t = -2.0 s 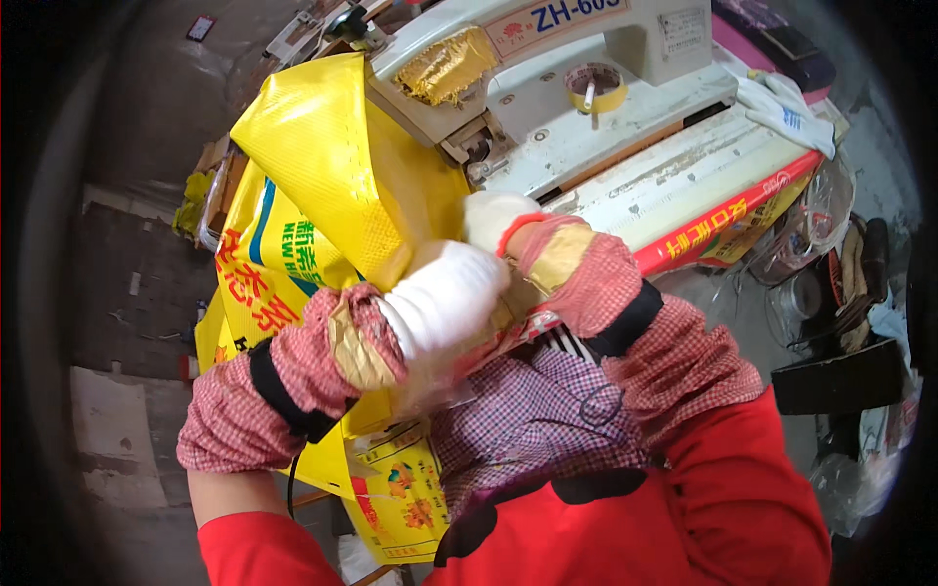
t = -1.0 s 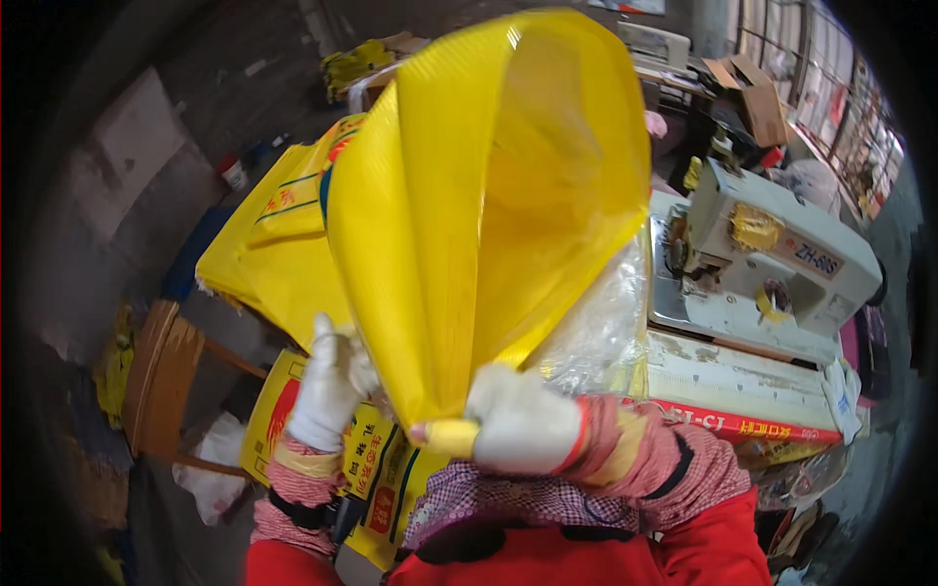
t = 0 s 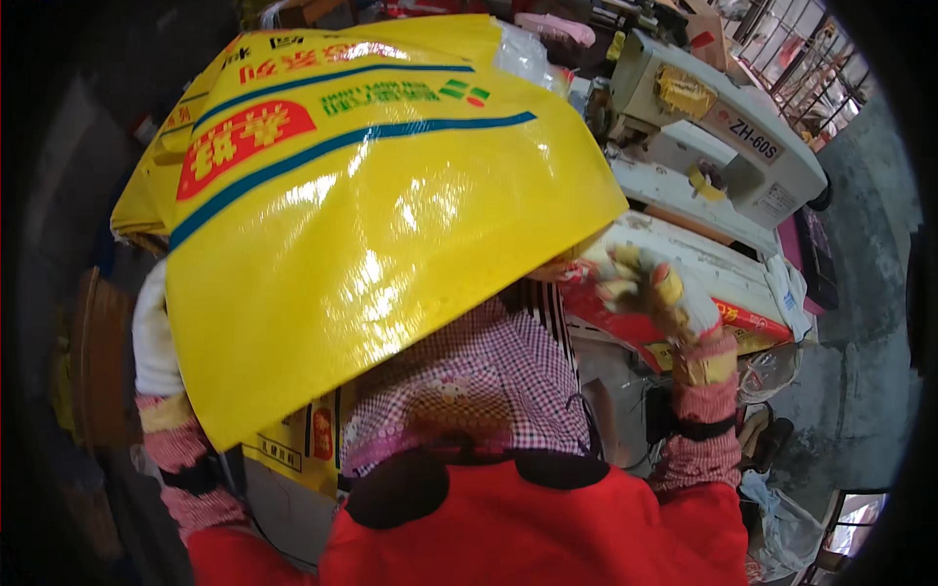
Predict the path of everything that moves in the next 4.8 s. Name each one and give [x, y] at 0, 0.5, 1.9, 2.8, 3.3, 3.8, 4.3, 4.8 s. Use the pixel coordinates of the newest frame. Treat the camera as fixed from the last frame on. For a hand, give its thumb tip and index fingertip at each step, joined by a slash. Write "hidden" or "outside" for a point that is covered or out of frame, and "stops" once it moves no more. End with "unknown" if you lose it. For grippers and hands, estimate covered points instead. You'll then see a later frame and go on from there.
yellow printed woven sack with clear liner: [366, 205] [190, 366] [276, 391] [238, 403] stops
yellow printed woven sack with clear liner: [139, 198] [139, 198] [139, 198] [336, 112] [354, 117] [332, 177] [324, 188] [334, 195]
left hand: [185, 286]/[190, 264] [123, 543]/[128, 523] [336, 506]/[328, 508] [461, 124]/[449, 128] [373, 75]/[370, 86] [476, 82]/[488, 37] [518, 114]/[513, 110] [505, 26]/[502, 26]
right hand: [654, 245]/[618, 241] [320, 205]/[315, 221] [393, 302]/[398, 286] [550, 169]/[540, 154] [356, 331]/[336, 325] [430, 31]/[432, 25] [372, 132]/[366, 117] [356, 142]/[355, 134]

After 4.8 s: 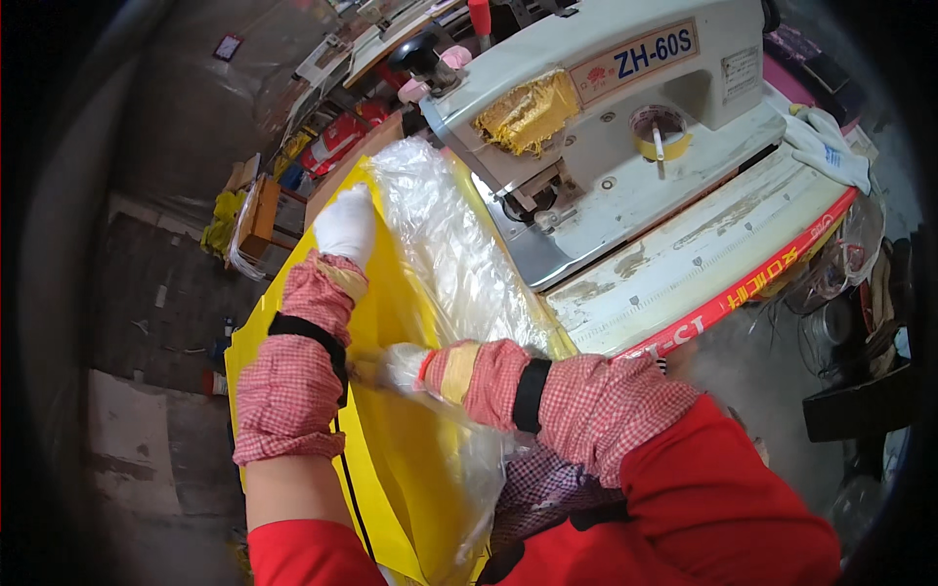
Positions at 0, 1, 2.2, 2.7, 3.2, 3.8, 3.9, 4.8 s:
yellow printed woven sack with clear liner: [381, 418] [421, 389] [471, 398] [451, 377] [500, 395] [496, 394] [487, 397] [469, 366]
left hand: [355, 195]/[356, 194] [308, 97]/[302, 96] [480, 211]/[475, 199] [446, 202]/[442, 197] [490, 209]/[497, 200] [503, 202]/[506, 197] [499, 221]/[505, 215] [463, 223]/[462, 211]
right hand: [355, 394]/[352, 378] [586, 314]/[597, 243] [638, 434]/[630, 428] [538, 454]/[532, 444] [683, 413]/[657, 420] [676, 437]/[675, 409] [675, 448]/[682, 423] [545, 268]/[544, 258]

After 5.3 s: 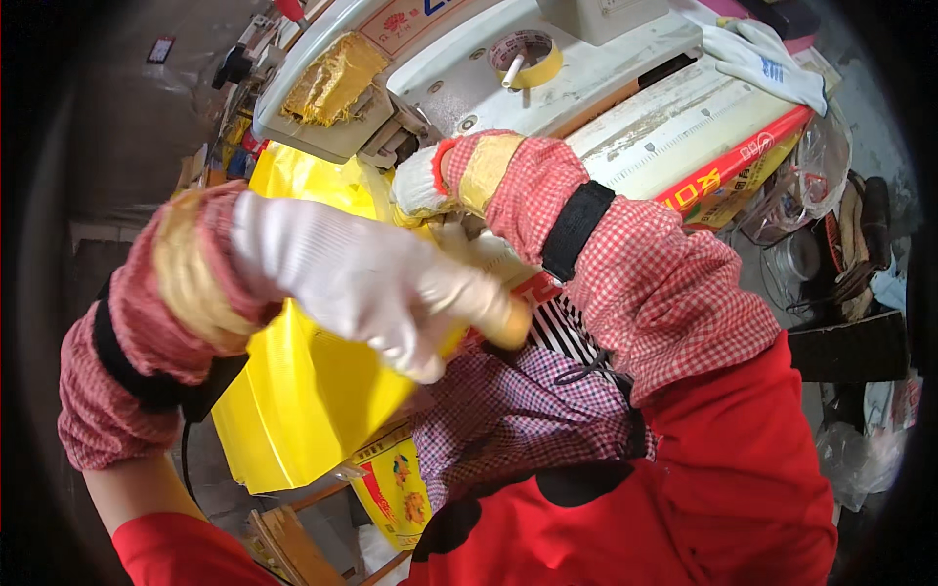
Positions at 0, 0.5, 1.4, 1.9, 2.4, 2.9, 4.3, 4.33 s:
yellow printed woven sack with clear liner: [322, 366] [316, 368] [329, 337] [339, 354] [324, 322] [282, 258] [305, 276] [307, 275]
left hand: [445, 372]/[486, 331] [459, 388]/[420, 352] [469, 550]/[457, 542] [475, 555]/[462, 539] [322, 326]/[307, 303] [447, 454]/[432, 436] [295, 252]/[303, 226] [286, 251]/[290, 231]
right hand: [418, 214]/[413, 212] [416, 208]/[424, 203] [462, 408]/[467, 395] [435, 249]/[438, 236] [411, 245]/[413, 237] [402, 245]/[404, 237] [421, 255]/[426, 247] [422, 246]/[428, 238]

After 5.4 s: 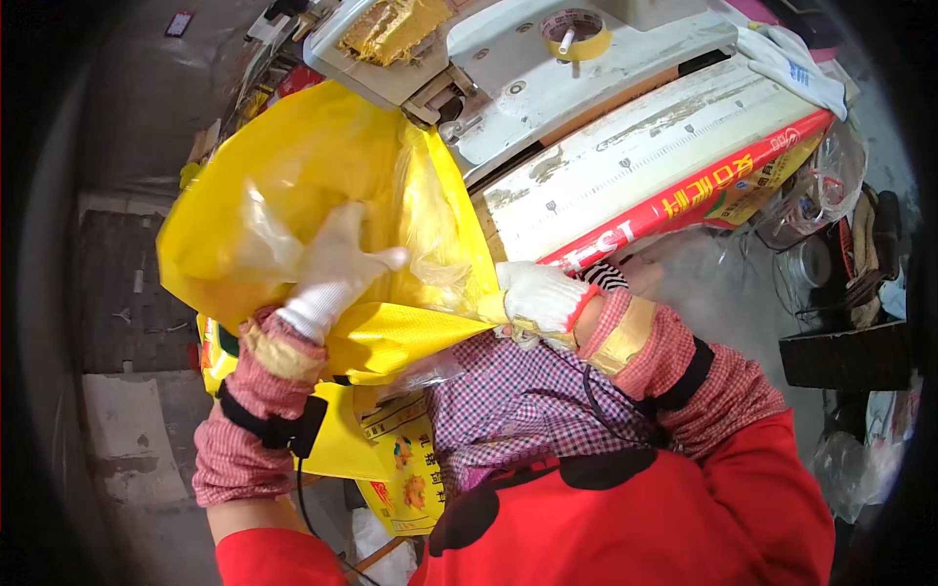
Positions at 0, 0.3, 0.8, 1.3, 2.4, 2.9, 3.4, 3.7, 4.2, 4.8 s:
yellow printed woven sack with clear liner: [322, 234] [328, 240] [317, 236] [315, 246] [310, 251] [317, 244] [315, 250] [313, 234] [264, 219] [193, 390]
left hand: [400, 260]/[380, 241] [397, 239]/[392, 245] [352, 206]/[345, 215] [360, 223]/[358, 229] [401, 237]/[403, 228] [457, 212]/[449, 215] [468, 270]/[471, 270] [464, 254]/[455, 255] [396, 161]/[387, 158] [163, 451]/[182, 437]
right hand: [477, 308]/[476, 311] [461, 228]/[444, 192] [461, 224]/[451, 211] [416, 162]/[419, 157] [458, 265]/[453, 266] [461, 240]/[459, 253] [463, 219]/[458, 236] [494, 248]/[500, 259] [437, 213]/[452, 236] [244, 325]/[249, 319]

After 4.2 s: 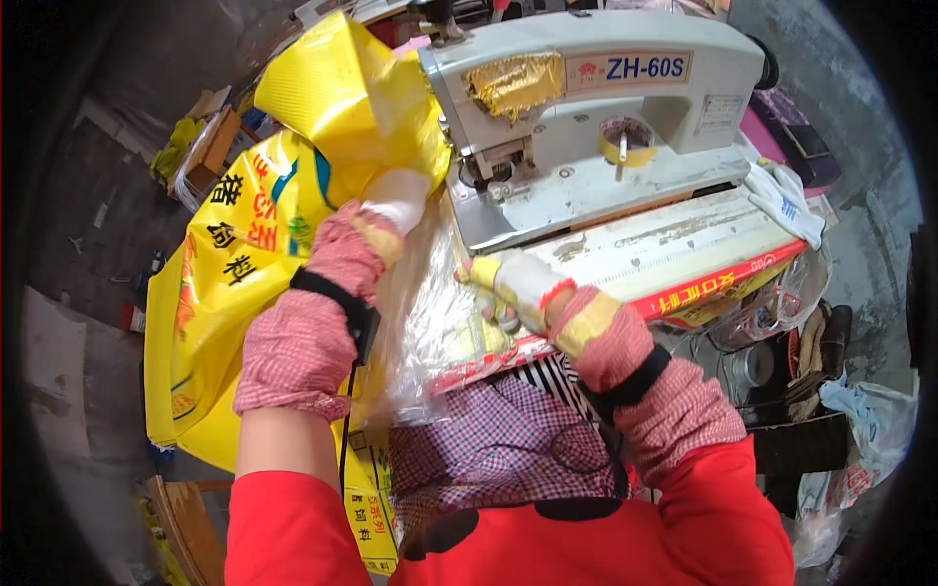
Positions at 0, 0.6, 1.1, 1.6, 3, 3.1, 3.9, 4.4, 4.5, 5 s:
yellow printed woven sack with clear liner: [278, 205] [131, 416] [181, 465] [211, 581] [218, 536] [250, 545] [300, 552] [325, 534] [321, 527] [330, 520]
left hand: [428, 197]/[418, 191] [111, 424]/[135, 414] [215, 531]/[222, 478] [180, 535]/[184, 510] outside outside [343, 549]/[327, 542] [351, 500]/[341, 493] [344, 505]/[335, 501] [400, 562]/[399, 556]
right hand: [463, 261]/[466, 286] [289, 316]/[277, 309] outside [320, 345]/[321, 320] [235, 434]/[247, 425] [260, 463]/[267, 446] [312, 512]/[333, 509] [329, 504]/[346, 494] [326, 490]/[348, 480] [349, 411]/[355, 398]

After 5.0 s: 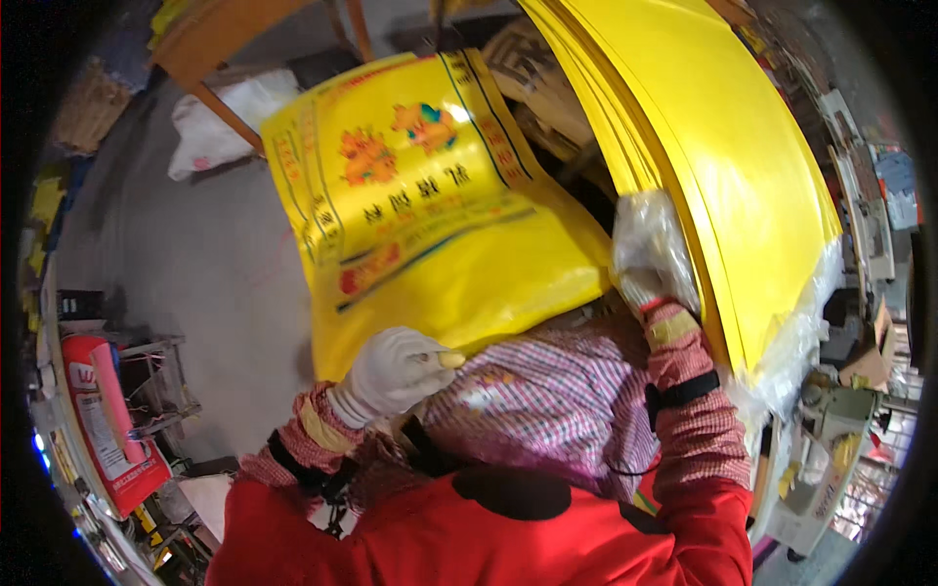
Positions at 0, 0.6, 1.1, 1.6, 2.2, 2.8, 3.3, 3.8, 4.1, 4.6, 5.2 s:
yellow printed woven sack with clear liner: [432, 220] [416, 227] [411, 230] [419, 218] [394, 221] [407, 218] [447, 208] [650, 393] stops
yellow woven sack with clear liner: [725, 161] [725, 161] [725, 161] [725, 161] [725, 161] [725, 161] [725, 161] [732, 135] [754, 158] [738, 172] [683, 166]
left hand: [435, 369]/[443, 363] [329, 359]/[341, 367] [326, 370]/[320, 365] outside [318, 392]/[311, 391] [336, 368]/[333, 366] [403, 250]/[403, 239] [777, 297]/[766, 283] [826, 251]/[814, 247] [682, 447]/[673, 424] [816, 291]/[811, 288]
right hand: [607, 243]/[614, 243] [608, 257]/[617, 241] [594, 279]/[586, 273] [582, 285]/[579, 276] [553, 303]/[559, 288] [559, 292]/[566, 280] [692, 450]/[699, 402] [753, 339]/[762, 321] [766, 381]/[772, 363] [836, 289]/[803, 270] [794, 266]/[775, 233]

